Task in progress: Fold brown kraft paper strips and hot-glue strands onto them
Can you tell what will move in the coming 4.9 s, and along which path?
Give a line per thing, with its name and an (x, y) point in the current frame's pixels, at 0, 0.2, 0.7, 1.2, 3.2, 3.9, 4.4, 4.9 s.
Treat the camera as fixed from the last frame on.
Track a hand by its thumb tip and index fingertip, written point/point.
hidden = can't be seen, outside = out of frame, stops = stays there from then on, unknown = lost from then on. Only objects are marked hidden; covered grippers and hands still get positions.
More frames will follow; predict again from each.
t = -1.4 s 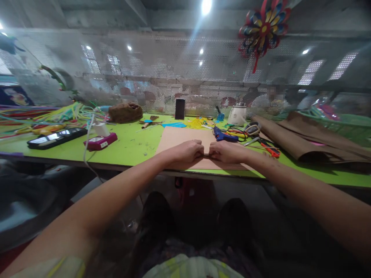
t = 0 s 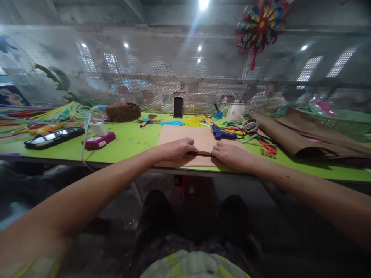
folded brown kraft paper strip: (203, 154) (204, 154) (204, 155) (206, 155) hidden (197, 140) (196, 146) (197, 139)

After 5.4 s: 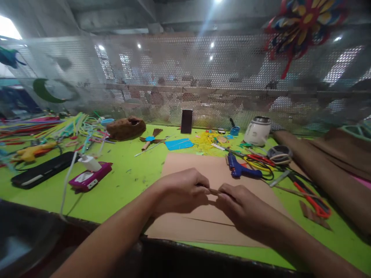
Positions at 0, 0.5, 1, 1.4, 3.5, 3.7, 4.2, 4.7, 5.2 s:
folded brown kraft paper strip: (213, 192) (216, 191) (216, 190) (216, 192) hidden hidden hidden (213, 179) (213, 180)
right hand: (223, 197)/(228, 209) (229, 200)/(231, 207) stops

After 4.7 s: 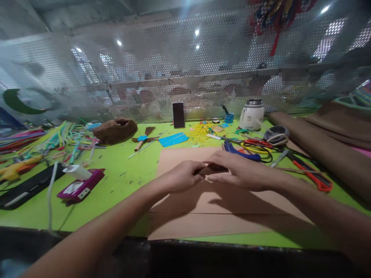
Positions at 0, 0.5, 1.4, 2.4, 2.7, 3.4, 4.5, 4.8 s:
folded brown kraft paper strip: (209, 170) (210, 171) (211, 174) (209, 174) (209, 175) (212, 177) (207, 168) (210, 162)
left hand: (203, 180)/(208, 182) (207, 172)/(204, 182) (202, 177)/(200, 187) (201, 178)/(200, 185) (205, 178)/(202, 185) (205, 181)/(205, 187) (201, 176)/(205, 166) (204, 167)/(206, 152)
right hand: (212, 177)/(204, 167) (218, 178)/(222, 186) (222, 179)/(228, 183) (224, 178)/(231, 186) (215, 179)/(223, 188) (225, 183)/(228, 187) (219, 177)/(226, 184) (215, 168)/(216, 181)

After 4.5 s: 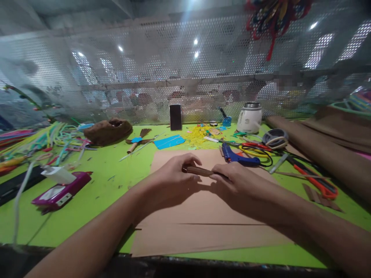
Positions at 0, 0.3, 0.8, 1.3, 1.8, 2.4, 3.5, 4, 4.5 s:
folded brown kraft paper strip: (203, 172) (206, 165) (204, 173) (196, 174) (190, 174) (191, 174) (204, 177) (204, 167) (202, 163)
left hand: (196, 180)/(201, 170) (199, 170)/(202, 154) (203, 170)/(209, 171) (197, 159)/(204, 158) (189, 156)/(190, 159) (191, 154)/(193, 158) (208, 197)/(211, 191) (209, 172)/(209, 178) (206, 166)/(205, 175)
right hand: (216, 182)/(223, 190) (212, 172)/(213, 187) (208, 176)/(202, 192) (199, 188)/(198, 197) (205, 180)/(203, 200) (203, 184)/(206, 207) (207, 180)/(206, 176) (219, 156)/(219, 157) (257, 144)/(253, 146)

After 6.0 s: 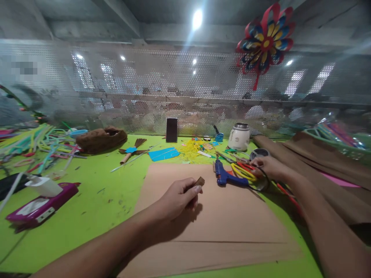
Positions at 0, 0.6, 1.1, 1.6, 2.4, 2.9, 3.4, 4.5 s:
folded brown kraft paper strip: (199, 183) (197, 181) (191, 172) (188, 170) (192, 177) (191, 176) (190, 176) (191, 179)
scissors with red and yellow handles: (243, 167) (238, 165) (238, 157) (232, 172) (219, 183) (216, 183) stops
left hand: (203, 189)/(199, 200) (202, 185)/(200, 194) (194, 176)/(195, 182) (189, 172)/(194, 176) (194, 181)/(200, 184) (194, 178)/(195, 185) (192, 180)/(196, 185) (193, 182)/(197, 190)
right hand: (252, 171)/(257, 170) (249, 173)/(244, 170) (239, 159)/(235, 152) (223, 178)/(221, 159) (223, 206)/(216, 179) (221, 201)/(211, 179) (219, 202)/(207, 177) (220, 199)/(205, 177)

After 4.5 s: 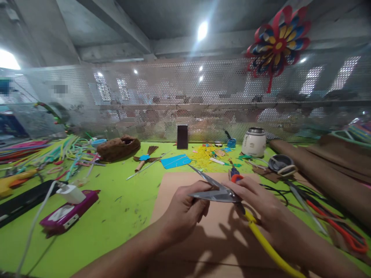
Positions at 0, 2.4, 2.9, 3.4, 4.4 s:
folded brown kraft paper strip: (210, 190) (213, 209) (213, 207) (219, 211) (216, 213)
scissors with red and yellow handles: (237, 198) (270, 183) (288, 191) stops
left hand: (212, 194)/(217, 202) (215, 216)/(216, 228) (215, 216)/(216, 224) (224, 221)/(226, 220) (216, 215)/(211, 217)
right hand: (243, 213)/(224, 188) (243, 172)/(242, 176) (281, 175)/(278, 179) (327, 230)/(316, 219) (219, 218)/(218, 219)

